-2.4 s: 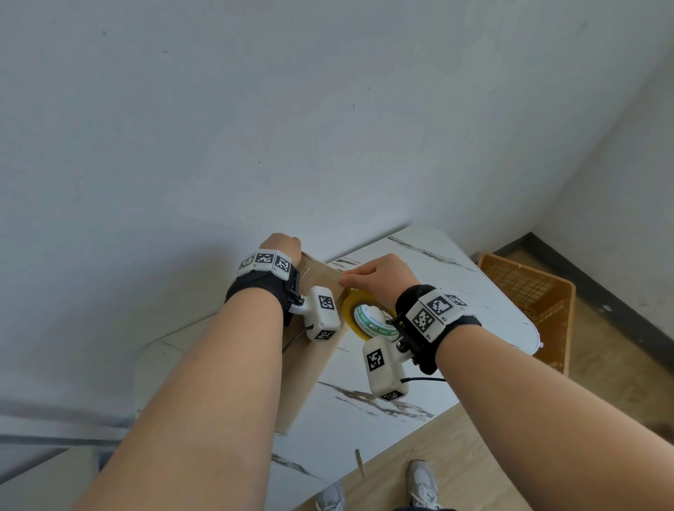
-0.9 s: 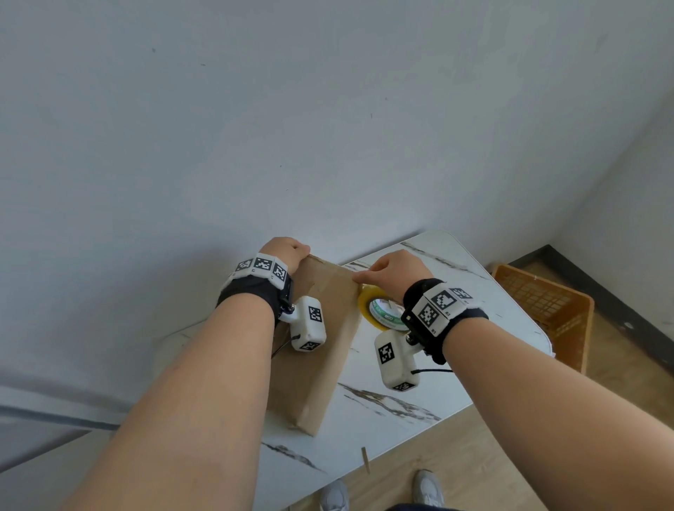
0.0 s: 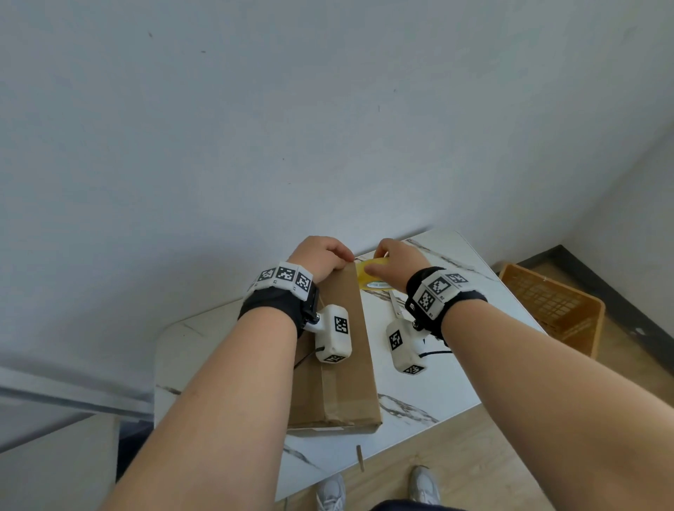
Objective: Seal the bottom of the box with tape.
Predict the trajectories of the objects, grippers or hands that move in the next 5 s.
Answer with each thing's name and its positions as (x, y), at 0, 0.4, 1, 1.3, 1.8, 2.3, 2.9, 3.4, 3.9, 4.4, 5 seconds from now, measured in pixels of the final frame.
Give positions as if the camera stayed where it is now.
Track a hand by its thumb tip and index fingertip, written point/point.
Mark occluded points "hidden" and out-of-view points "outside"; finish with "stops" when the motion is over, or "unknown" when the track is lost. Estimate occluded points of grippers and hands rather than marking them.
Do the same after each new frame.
brown cardboard box: (332, 353) (335, 354) (336, 352) (336, 353) (333, 356) (346, 355) stops
yellow tape roll: (374, 275) (383, 278) (374, 273) (376, 270) (381, 277) (365, 269) (391, 277) (383, 267) (381, 255) (413, 306) (413, 306)
black-handled scissors: (398, 308) (398, 308) (396, 319) (397, 321) (419, 285) (393, 265) (417, 322) (383, 296) (390, 285) (389, 278) (398, 280)
left hand: (342, 265)/(356, 261) (360, 264)/(358, 265) (356, 262)/(353, 261) (358, 260)/(355, 260) (345, 272)/(350, 261) (334, 262)/(334, 254) (330, 266)/(330, 255) (330, 266)/(320, 254) (341, 258)/(335, 238) (355, 260)/(338, 255) (342, 237)/(313, 260)
right hand: (368, 266)/(378, 262) (424, 257)/(415, 250) (402, 328)/(409, 338) (405, 332)/(414, 341) (420, 295)/(425, 307) (370, 251)/(384, 281) (375, 283)/(390, 315) (351, 271)/(366, 307) (356, 272)/(375, 301) (353, 275)/(372, 305) (362, 279)/(380, 304)

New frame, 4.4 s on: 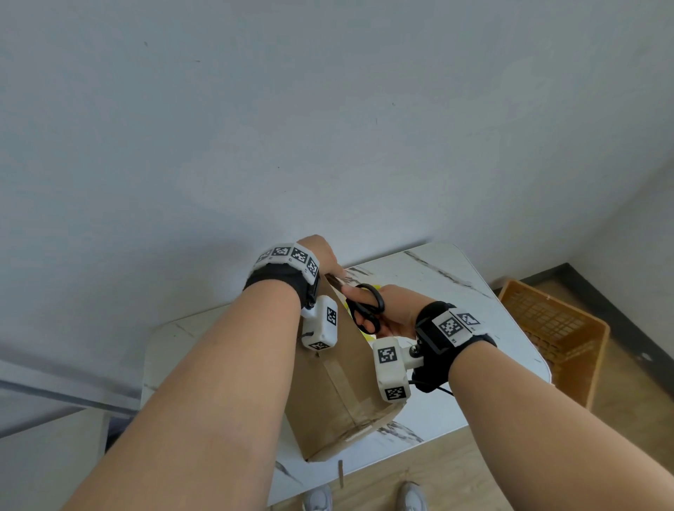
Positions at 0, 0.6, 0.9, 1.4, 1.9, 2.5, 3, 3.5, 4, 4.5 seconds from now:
black-handled scissors: (357, 300) (365, 301) (362, 298) (383, 300) (427, 329) (413, 341) (402, 354) stops
left hand: (346, 271)/(329, 265) (334, 248)/(305, 268) (313, 254)/(306, 261) (329, 281)/(314, 280) (338, 281)/(321, 277) (335, 279)/(322, 274) (338, 279)/(330, 275) (334, 278)/(331, 276) (336, 280)/(333, 277) (336, 280)/(323, 273)
right hand: (339, 287)/(358, 319) (349, 292)/(367, 318) (347, 286)/(363, 309) (367, 287)/(380, 317) (419, 335)/(437, 350) (418, 348)/(421, 349) (410, 344)/(408, 341) (345, 271)/(349, 290) (344, 285)/(345, 290) (347, 283)/(345, 279)

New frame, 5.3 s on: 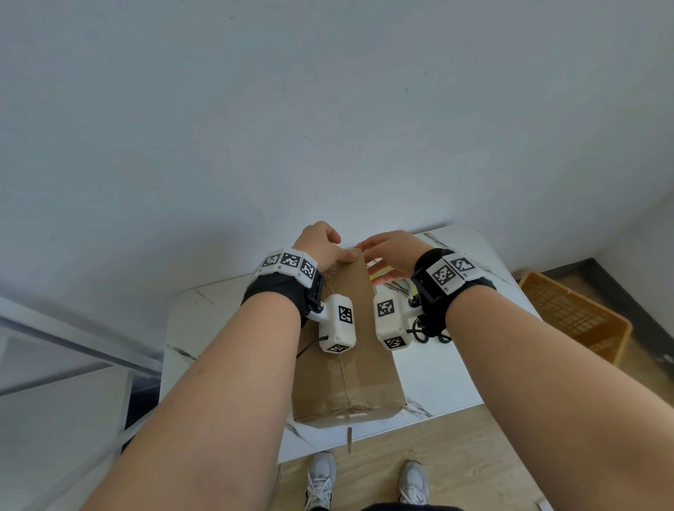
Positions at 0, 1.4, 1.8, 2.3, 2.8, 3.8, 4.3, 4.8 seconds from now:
brown cardboard box: (345, 342) (314, 297) (301, 298) (299, 301) (298, 318) (255, 284) (236, 264) (236, 264)
left hand: (357, 251)/(338, 239) (303, 267)/(303, 239) (224, 269)/(220, 277) (218, 300)/(207, 297) (230, 345)/(226, 337) (201, 338)/(200, 327) (197, 323)/(178, 311) (273, 318)/(275, 319)
right hand: (362, 257)/(352, 257) (344, 228)/(332, 219) (356, 233)/(359, 249) (340, 267)/(361, 270) (353, 308)/(362, 319) (314, 305)/(320, 292) (303, 294)/(313, 271) (393, 309)/(395, 293)

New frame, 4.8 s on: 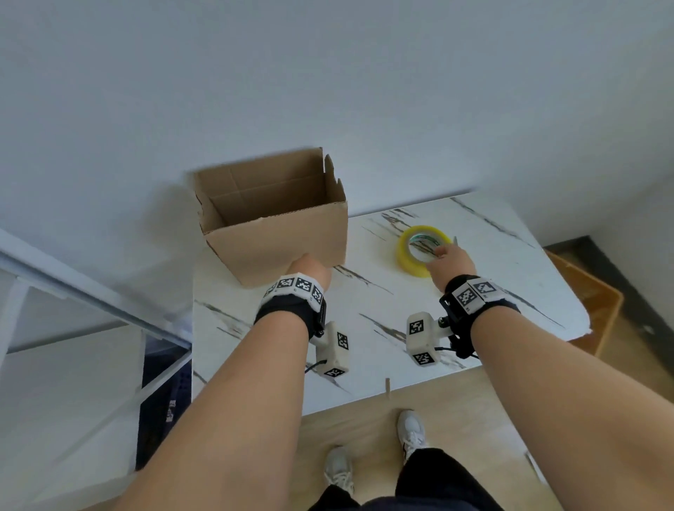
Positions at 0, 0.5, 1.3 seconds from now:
yellow tape roll: (423, 251) (438, 244) (419, 212)
black-handled scissors: (457, 249) (473, 262) (477, 210)
left hand: (316, 270)/(315, 273) (410, 262)/(419, 253) (407, 231)/(405, 232)
right hand: (436, 264)/(435, 250) (461, 287)/(471, 288) (465, 237)/(473, 239)

